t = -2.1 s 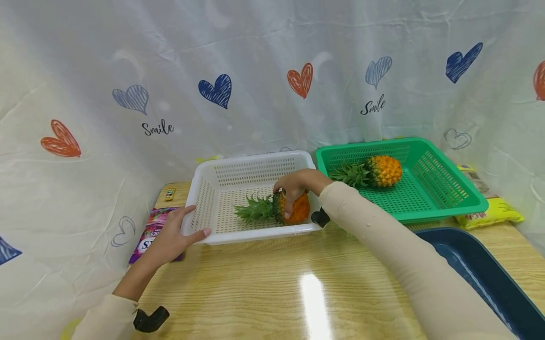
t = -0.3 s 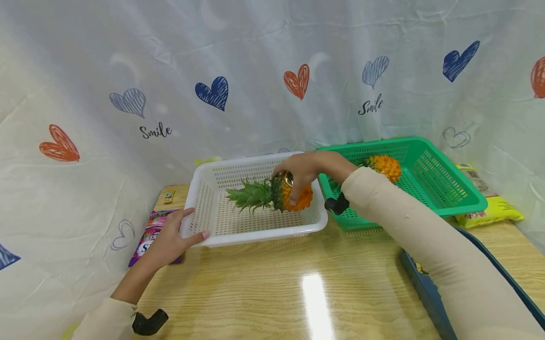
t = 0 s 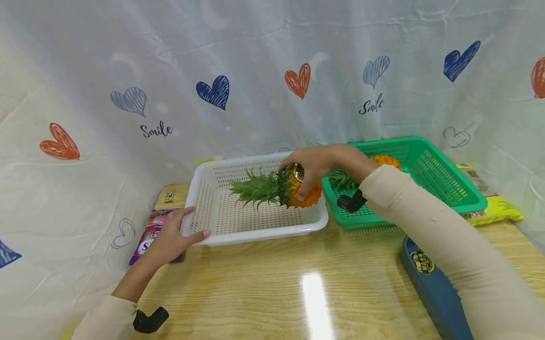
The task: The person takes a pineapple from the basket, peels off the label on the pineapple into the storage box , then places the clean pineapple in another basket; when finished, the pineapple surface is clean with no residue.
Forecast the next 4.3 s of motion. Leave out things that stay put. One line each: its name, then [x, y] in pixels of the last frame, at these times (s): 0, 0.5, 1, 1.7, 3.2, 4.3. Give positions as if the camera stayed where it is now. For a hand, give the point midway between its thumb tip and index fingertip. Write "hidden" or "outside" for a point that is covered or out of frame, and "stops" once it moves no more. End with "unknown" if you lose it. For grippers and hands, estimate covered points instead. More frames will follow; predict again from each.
small orange pineapple: [292, 187] [300, 194] [305, 210] [321, 247] [314, 271] [313, 270]
black and yellow sticker label: [298, 172] [309, 179] [316, 195] [335, 233] [326, 262] [323, 257]
right hand: [285, 184] [294, 191] [299, 207] [317, 243] [311, 267] [310, 266]

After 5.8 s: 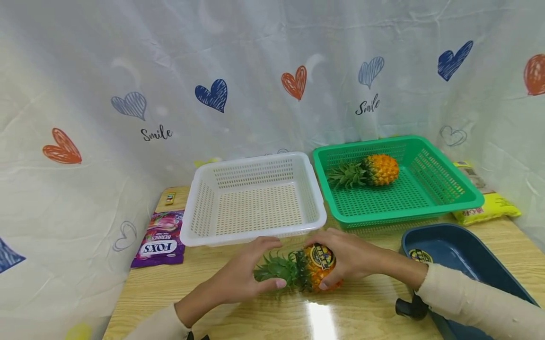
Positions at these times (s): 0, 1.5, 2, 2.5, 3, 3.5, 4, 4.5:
black and yellow sticker label: [322, 256] [320, 258] [320, 259] [319, 260] [319, 259] [321, 253] [339, 249] [364, 254]
left hand: [283, 262] [290, 274] stops
right hand: [310, 267] [322, 254] [316, 257] [317, 259] [317, 261] [318, 256] [338, 252] [368, 255]

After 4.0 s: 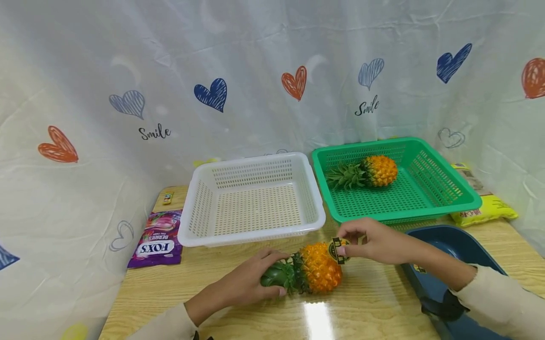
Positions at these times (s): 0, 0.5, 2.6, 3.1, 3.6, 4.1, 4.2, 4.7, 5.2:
black and yellow sticker label: [339, 250] [363, 255] hidden hidden [436, 294] stops
right hand: [337, 252] [368, 256] unknown

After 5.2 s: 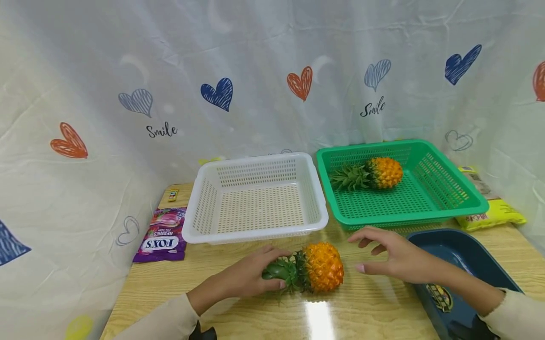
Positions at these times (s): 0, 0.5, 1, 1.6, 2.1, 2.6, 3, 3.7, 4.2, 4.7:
small orange pineapple: [313, 268] [312, 269] [311, 268] [311, 267] [311, 267] [316, 266] [327, 261] [345, 247] [357, 230] [373, 205]
left hand: [289, 269] [289, 269] [289, 268] [289, 268] [288, 269] [284, 264] [273, 253] [252, 231] [248, 235] [249, 237]
right hand: [350, 252] [325, 255] [309, 262] [303, 265] [305, 265] [312, 262] [326, 258] [345, 243] [356, 224] [372, 199]

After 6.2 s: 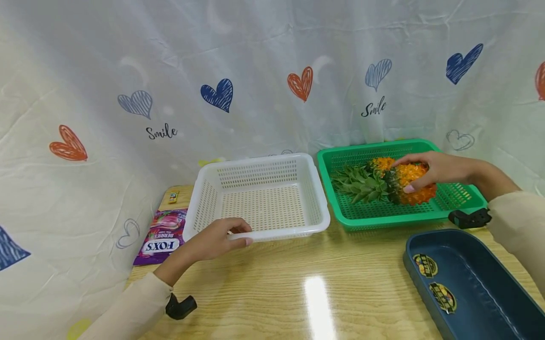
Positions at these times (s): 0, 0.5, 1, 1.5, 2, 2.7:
small orange pineapple: [403, 184] [403, 187] [400, 194] [396, 197] stops
right hand: [398, 176] [397, 178] [396, 184] [391, 186] [396, 188] unknown

